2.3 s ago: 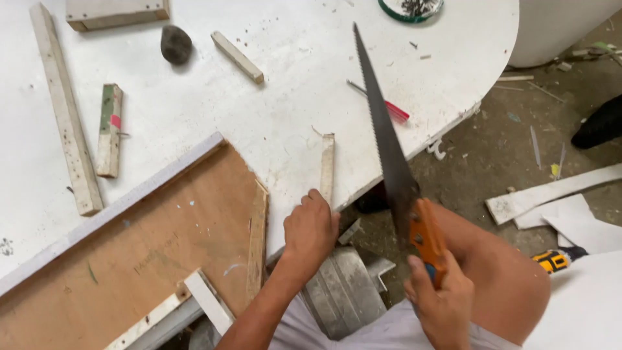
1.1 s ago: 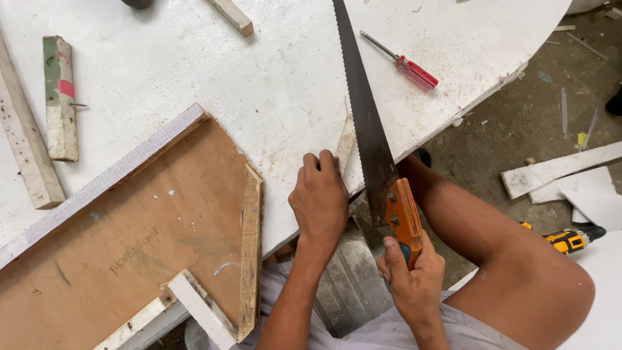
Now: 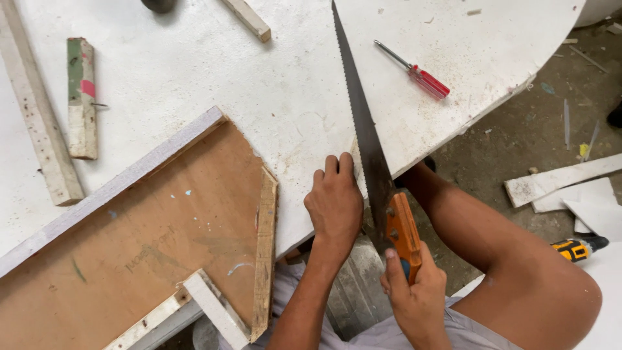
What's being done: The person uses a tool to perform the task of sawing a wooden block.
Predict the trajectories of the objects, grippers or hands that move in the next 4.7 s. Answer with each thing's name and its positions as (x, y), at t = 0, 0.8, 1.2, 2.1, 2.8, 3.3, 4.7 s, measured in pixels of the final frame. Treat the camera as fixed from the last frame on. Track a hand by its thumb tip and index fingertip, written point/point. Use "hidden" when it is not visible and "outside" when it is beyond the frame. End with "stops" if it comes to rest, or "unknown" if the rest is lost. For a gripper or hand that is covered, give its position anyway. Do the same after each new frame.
hand saw with orange handle: (376, 175) (376, 170) (368, 126) (368, 136) (381, 181) (382, 178) (380, 174)
right hand: (390, 251)/(394, 260) (392, 248)/(397, 257) (387, 192)/(386, 212) (383, 203)/(386, 211) (400, 255)/(403, 265) (397, 253)/(400, 262) (401, 248)/(402, 248)

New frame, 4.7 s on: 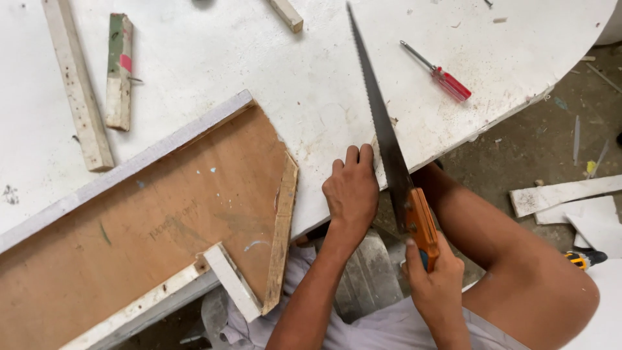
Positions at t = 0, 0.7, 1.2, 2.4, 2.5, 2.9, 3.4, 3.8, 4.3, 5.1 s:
hand saw with orange handle: (396, 170) (393, 147) (403, 194) (382, 118) (381, 124) (410, 223) (395, 172) (389, 149) (404, 214) (414, 236)
left hand: (358, 163)/(363, 160) (357, 166)/(365, 165) (355, 164)/(364, 163) (373, 182)/(363, 155) (371, 180)/(364, 154) (367, 184)/(366, 158) (366, 185)/(366, 160) (368, 188)/(368, 160) (371, 179)/(366, 159) (372, 184)/(368, 162)
right hand: (411, 244)/(411, 244) (409, 218)/(407, 223) (425, 274)/(422, 276) (400, 179)/(419, 146) (397, 184)/(413, 142) (432, 301)/(449, 265) (409, 235)/(428, 195) (403, 206)/(417, 163) (421, 295)/(443, 255) (432, 312)/(456, 271)

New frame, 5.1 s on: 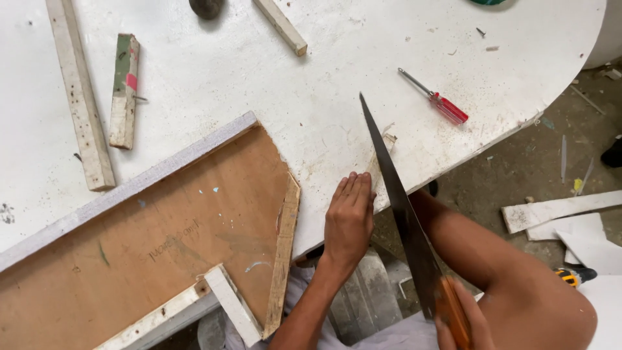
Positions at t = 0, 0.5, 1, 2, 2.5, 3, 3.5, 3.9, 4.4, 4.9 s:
hand saw with orange handle: (416, 248) (399, 180) (381, 145) (410, 232) (398, 183) (387, 150) (394, 159) (402, 183) (394, 161) (430, 169)
left hand: (374, 196)/(370, 175) (376, 195)/(371, 175) (377, 193)/(372, 175) (374, 192)/(370, 172) (371, 192)/(366, 173) (373, 193)/(369, 170) (379, 192)/(376, 172) (379, 194)/(377, 174) (376, 189)/(372, 164) (359, 172)/(357, 167)
right hand: (435, 323)/(457, 282) (412, 237)/(425, 194) (395, 194)/(403, 147) (429, 304)/(447, 269) (415, 240)/(432, 202) (402, 204)/(414, 163) (407, 211)/(422, 166) (414, 230)/(432, 191) (399, 213)/(415, 176) (431, 235)/(457, 201)

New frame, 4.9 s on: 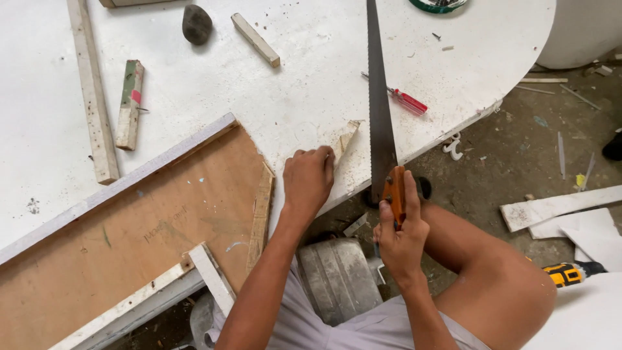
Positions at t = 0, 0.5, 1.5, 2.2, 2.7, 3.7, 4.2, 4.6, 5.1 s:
hand saw with orange handle: (382, 146) (359, 152) (384, 146) (378, 150) (371, 148) (390, 224) (378, 154) (379, 171) (375, 168)
small pale wooden block: (337, 150) (345, 159) (347, 159) (351, 165) (361, 162) (360, 153) (362, 156) stops
left hand: (331, 160)/(331, 157) (333, 154)/(332, 164) (340, 147)/(331, 156) (341, 143)/(329, 156) (358, 150)/(341, 166) (351, 151)/(346, 167) (355, 155)/(350, 170) (355, 157)/(349, 168) (359, 155)/(355, 169)
right hand: (388, 204)/(408, 172) (372, 203)/(384, 167) (391, 197)/(412, 159) (389, 203)/(402, 169) (385, 203)/(398, 167) (404, 298)/(421, 262) (392, 201)/(407, 166) (385, 224)/(404, 190) (383, 221)/(399, 184)

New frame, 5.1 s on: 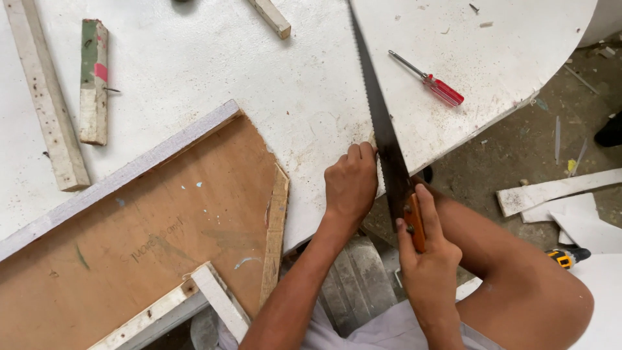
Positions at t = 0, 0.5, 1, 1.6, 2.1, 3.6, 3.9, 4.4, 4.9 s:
hand saw with orange handle: (395, 167) (403, 181) (404, 183) (402, 167) (396, 231) (399, 234) (411, 152) (406, 250) (419, 196)
small pale wooden block: (375, 153) (380, 168) (384, 170) stops
left hand: (373, 148)/(367, 164) (372, 170)/(366, 175) (386, 182)/(369, 174) (383, 180)/(372, 177) (382, 179)/(372, 173) (387, 181)/(376, 172) (391, 179)/(374, 169) (387, 180)/(377, 175) (383, 181)/(372, 170)
right hand: (401, 227)/(423, 187) (410, 243)/(432, 199) (403, 243)/(425, 208) (399, 227)/(419, 194) (391, 294)/(412, 269) (393, 301)/(414, 273) (405, 208)/(426, 170) (410, 323)/(426, 292) (415, 266)/(432, 216)

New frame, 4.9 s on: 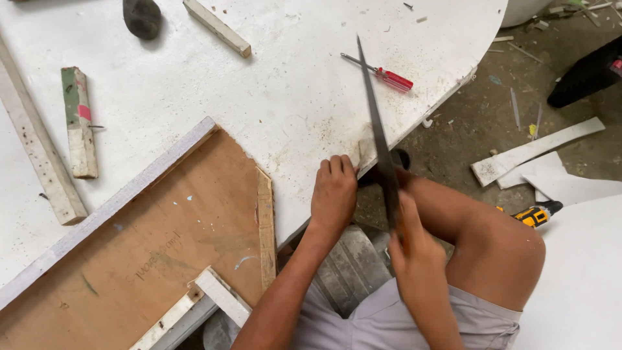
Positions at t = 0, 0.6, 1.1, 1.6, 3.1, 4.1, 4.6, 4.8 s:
hand saw with orange handle: (387, 175) (387, 190) (389, 218) (383, 215) (387, 199) (381, 168) (365, 141) (365, 144)
right hand: (396, 241)/(401, 191) (397, 241)/(413, 202) (407, 282)/(419, 241) (397, 281)/(409, 242) (400, 255)/(414, 214) (390, 216)/(403, 181) (374, 189)/(383, 144) (378, 191)/(386, 147)

